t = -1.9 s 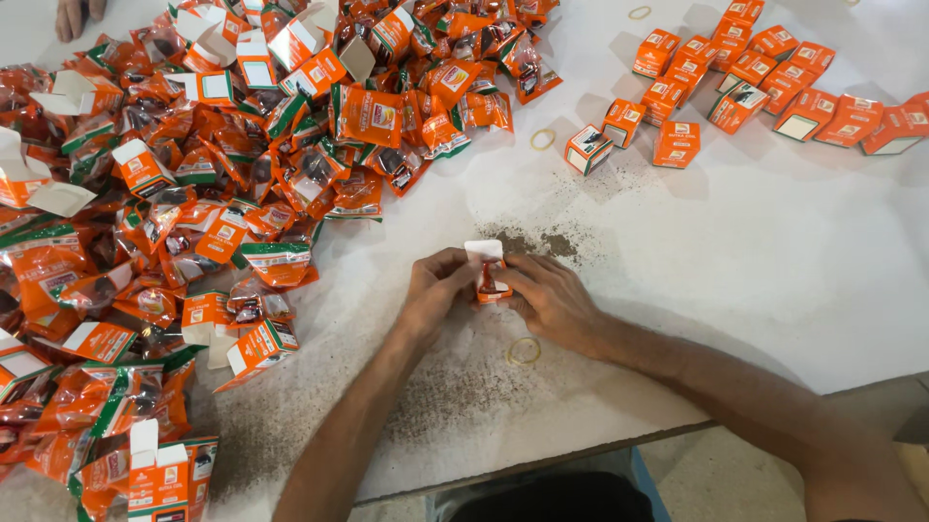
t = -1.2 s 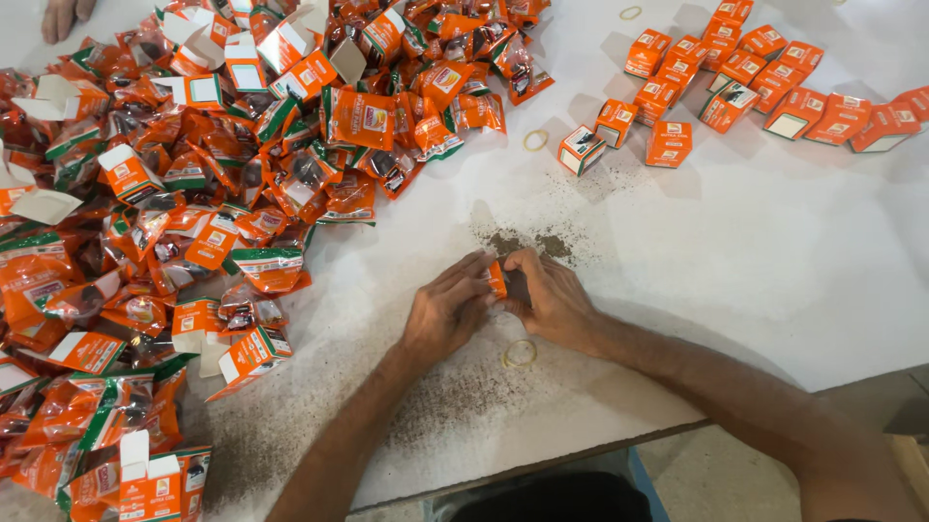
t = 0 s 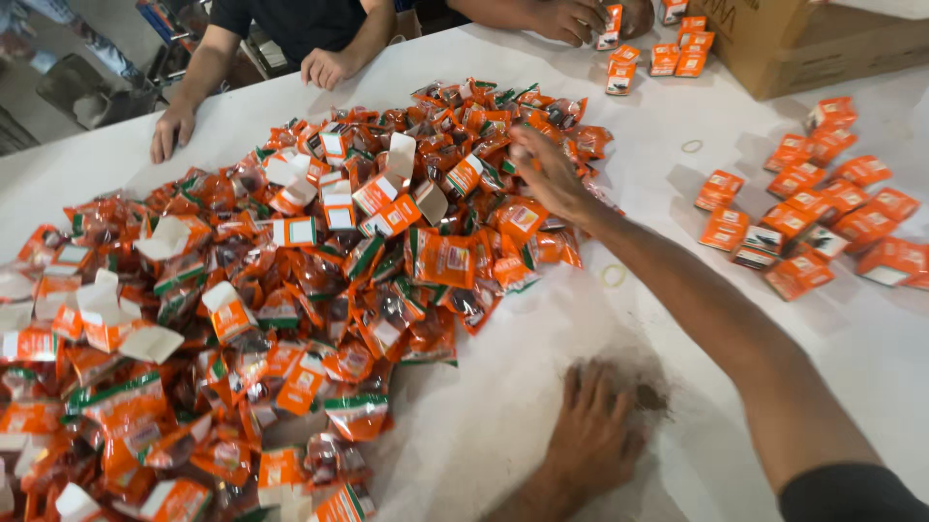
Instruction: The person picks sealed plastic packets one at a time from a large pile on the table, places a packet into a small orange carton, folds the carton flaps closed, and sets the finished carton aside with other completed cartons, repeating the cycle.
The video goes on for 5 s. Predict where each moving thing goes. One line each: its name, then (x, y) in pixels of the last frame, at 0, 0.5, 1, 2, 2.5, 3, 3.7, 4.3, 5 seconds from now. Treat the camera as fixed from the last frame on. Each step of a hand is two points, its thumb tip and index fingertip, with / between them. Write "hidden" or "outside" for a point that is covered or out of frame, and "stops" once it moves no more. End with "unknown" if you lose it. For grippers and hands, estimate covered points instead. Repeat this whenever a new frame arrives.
small orange carton: hidden hidden hidden hidden hidden (337, 165) (407, 285) (550, 301) (563, 391)
left hand: (643, 439)/(626, 388) (646, 440)/(632, 410) (658, 423)/(646, 413) (669, 411)/(655, 409) (670, 407)/(658, 398) unknown
right hand: (508, 147)/(511, 121) (329, 161)/(322, 150) (410, 272)/(382, 245) (456, 295)/(392, 266) (289, 185)/(285, 122) (349, 178)/(343, 144) (433, 291)/(404, 254) (556, 330)/(546, 264) (569, 420)/(568, 368)

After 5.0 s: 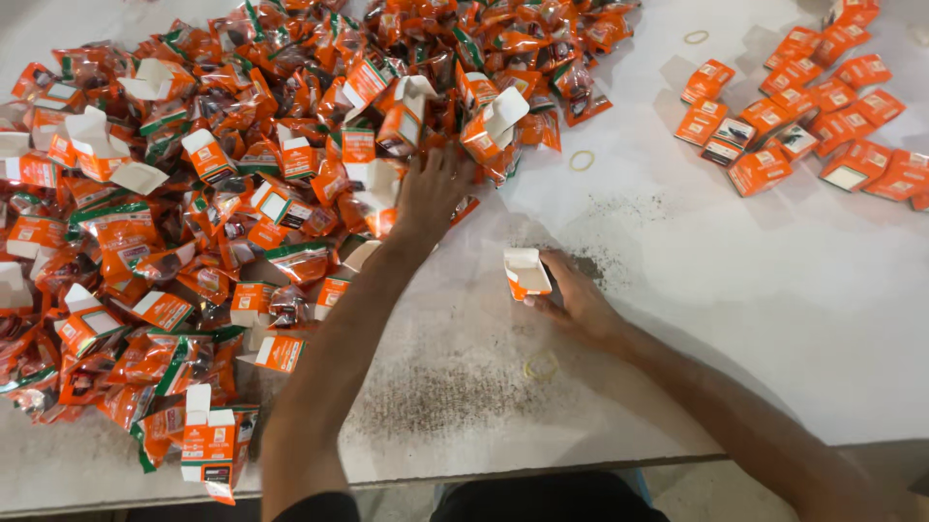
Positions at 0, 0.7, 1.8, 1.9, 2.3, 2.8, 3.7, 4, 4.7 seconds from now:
small orange carton: (527, 276) (530, 288) (523, 306) (520, 302) (520, 302) (517, 301) (527, 312) (529, 311) (656, 174)
small orange carton: hidden hidden (433, 255) (433, 255) (433, 255) (433, 255) (433, 255) (433, 255) (515, 256)
orange plastic packet: hidden (492, 246) (509, 297) (514, 295) (522, 298) (519, 304) hidden hidden hidden
left hand: (457, 183)/(466, 162) (481, 243)/(469, 232) (515, 300)/(497, 263) (522, 298)/(503, 267) (513, 298)/(513, 291) (514, 301)/(516, 284) (515, 329)/(518, 308) (521, 340)/(522, 317) (494, 274)/(490, 240)
right hand: (529, 301)/(535, 255) (535, 318)/(540, 270) (524, 339)/(530, 297) (524, 339)/(527, 291) (525, 337)/(526, 286) (531, 332)/(528, 287) (527, 330)/(539, 294) (526, 331)/(530, 306) (525, 294)/(543, 240)

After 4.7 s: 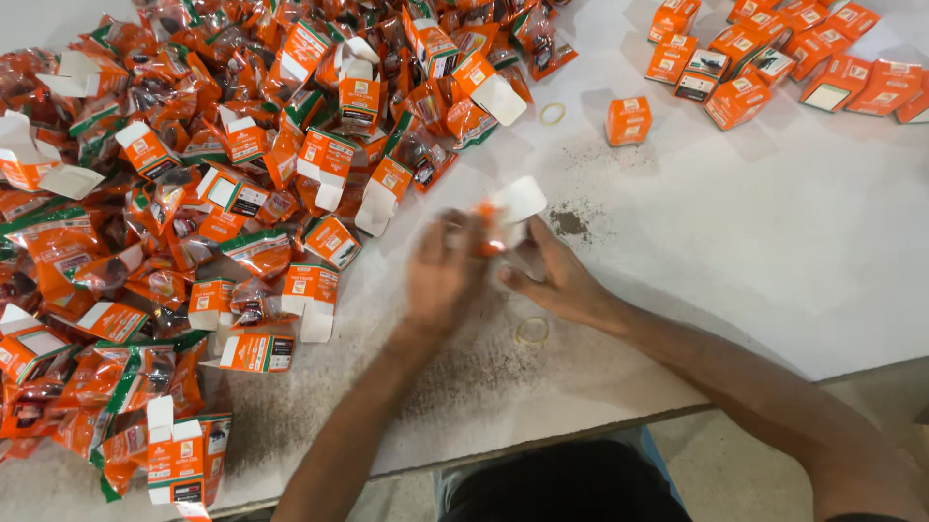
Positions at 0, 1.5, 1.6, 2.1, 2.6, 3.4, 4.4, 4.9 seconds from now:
small orange carton: (493, 226) (506, 248) (502, 247) (497, 251) (506, 251) (519, 254) (663, 139) (663, 139)
small orange carton: (386, 186) (386, 186) (386, 186) (386, 186) (386, 186) (386, 186) (516, 229) (496, 234)
orange plastic packet: (422, 151) (510, 253) (503, 250) (498, 255) hidden hidden hidden hidden
orange plastic packet: hidden (471, 127) (471, 127) (471, 127) (471, 127) (471, 127) (477, 153) (503, 248)
left hand: (474, 247)/(465, 210) (503, 246)/(501, 230) (498, 244)/(486, 224) (478, 252)/(494, 242) (506, 270)/(500, 236) (499, 289)/(508, 251) (469, 166)/(480, 143) (499, 276)/(499, 240)
right hand: (509, 263)/(521, 204) (508, 283)/(508, 228) (509, 281)/(510, 224) (516, 281)/(502, 245) (509, 275)/(519, 234) (524, 273)/(513, 248) (522, 259)/(527, 212) (507, 285)/(509, 238)

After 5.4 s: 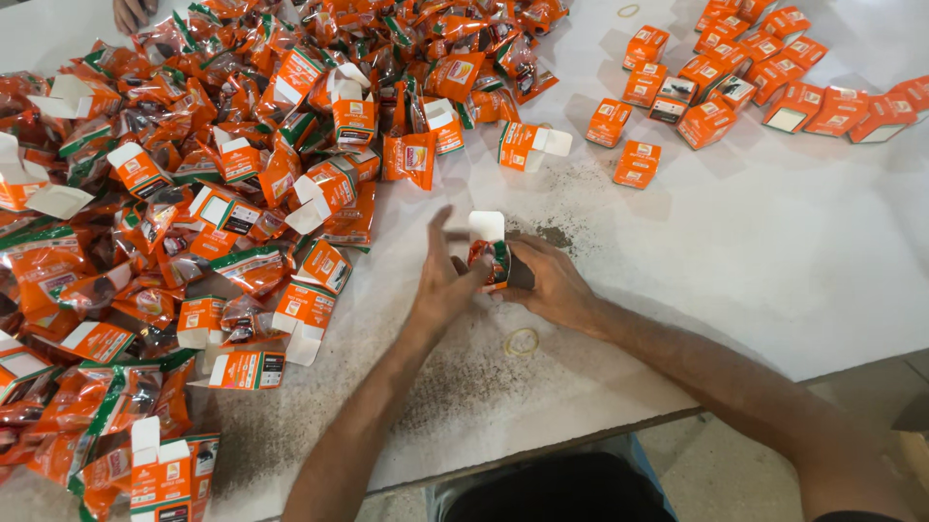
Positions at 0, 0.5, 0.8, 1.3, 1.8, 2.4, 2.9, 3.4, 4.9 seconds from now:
small orange carton: (489, 258) (488, 262) (487, 265) (496, 266) (497, 270) (495, 264) (684, 124) stops
small orange carton: (524, 146) (524, 146) (524, 146) (524, 146) (524, 146) (524, 146) (534, 138) (554, 198) (491, 255)
orange plastic packet: (492, 109) (492, 109) (492, 109) (492, 109) (492, 109) (492, 109) (492, 109) (495, 105) (490, 254)
left hand: (483, 260)/(469, 225) (478, 262)/(488, 250) (481, 260)/(486, 253) (493, 278)/(491, 260) (486, 283)/(487, 271) (472, 286)/(470, 271) (508, 172)/(534, 122) (493, 140)/(508, 94) (494, 253)/(486, 238)
right hand: (495, 300)/(493, 246) (499, 295)/(498, 255) (496, 294)/(498, 257) (499, 290)/(518, 251) (495, 297)/(503, 253) (508, 285)/(504, 241) (557, 223)/(570, 181) (542, 229)/(557, 183) (501, 290)/(508, 231)

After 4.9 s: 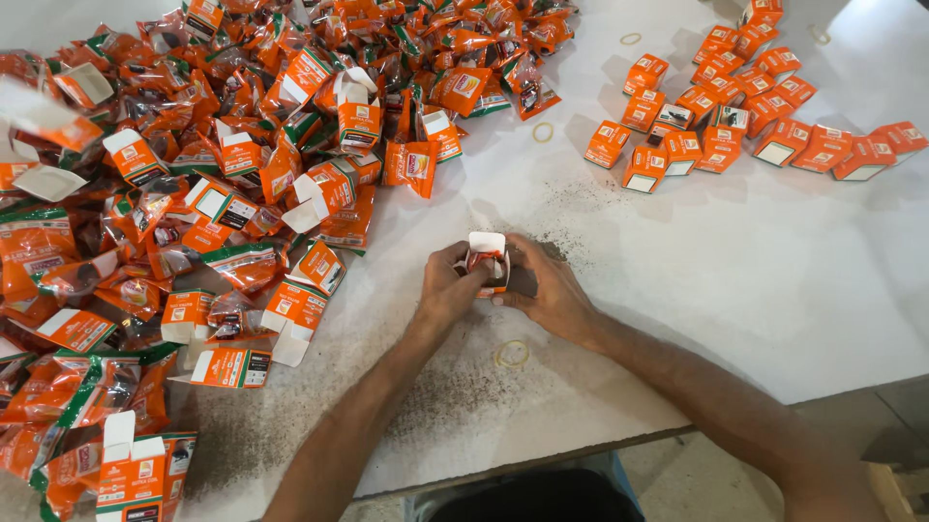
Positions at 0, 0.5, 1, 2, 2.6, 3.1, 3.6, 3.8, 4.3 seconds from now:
small orange carton: (488, 267) (487, 268) (492, 274) (612, 133) stops
small orange carton: (316, 268) (316, 268) (316, 268) (370, 266) (501, 265) (508, 278) (495, 264) (491, 265) (487, 268)
small orange carton: (324, 191) (324, 191) (324, 191) (324, 191) (326, 185) (371, 203) stops
orange plastic packet: (348, 223) (348, 223) (348, 223) (348, 223) (358, 212) (493, 286) (499, 270) (492, 268) (489, 273)
left hand: (489, 265)/(482, 250) (473, 257)/(482, 259) (490, 293)/(495, 266) (388, 247)/(378, 228) (375, 233)/(349, 202) (489, 294)/(480, 273) (499, 267)/(494, 257) (488, 266)/(468, 244) (465, 265)/(478, 264)
right hand: (494, 302)/(505, 244) (498, 297)/(492, 259) (499, 294)/(514, 254) (493, 298)/(498, 235) (497, 292)/(504, 247) (505, 302)/(506, 263) (501, 303)/(500, 259) (499, 301)/(503, 248) (496, 297)/(492, 260)

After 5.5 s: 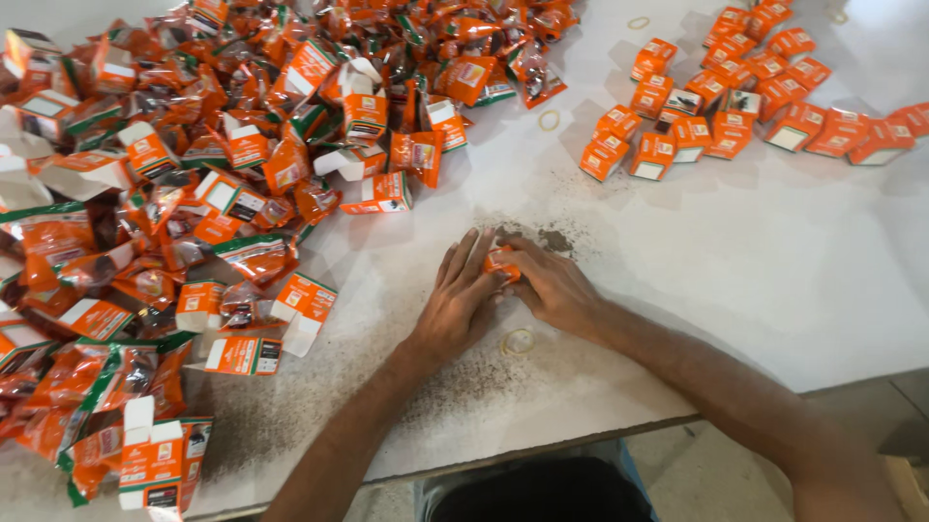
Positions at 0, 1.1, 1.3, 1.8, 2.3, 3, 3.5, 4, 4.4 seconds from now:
small orange carton: (501, 264) (574, 157) stops
small orange carton: (377, 193) (498, 252) (499, 251) (498, 241) (497, 248) (492, 248) (502, 259) stops
small orange carton: (354, 162) (361, 167) (373, 200) stops
small orange carton: (444, 125) (442, 121) (449, 144) stops
orange plastic packet: (415, 155) (424, 165) (449, 213) (497, 254) (503, 252) (489, 250) hidden hidden hidden
left hand: (492, 294)/(500, 278) (427, 195)/(438, 156) (431, 224)/(448, 194) (499, 277)/(504, 245) (505, 248)/(500, 242) (485, 253)/(482, 245) (488, 252)/(492, 234) (495, 266)/(492, 251) (493, 279)/(491, 268)
right hand: (511, 290)/(503, 256) (502, 275)/(506, 230) (499, 279)/(503, 238) (504, 283)/(503, 247) (501, 281)/(500, 227) (506, 279)/(492, 241) (502, 276)/(503, 245) (503, 275)/(516, 239) (501, 282)/(508, 237)

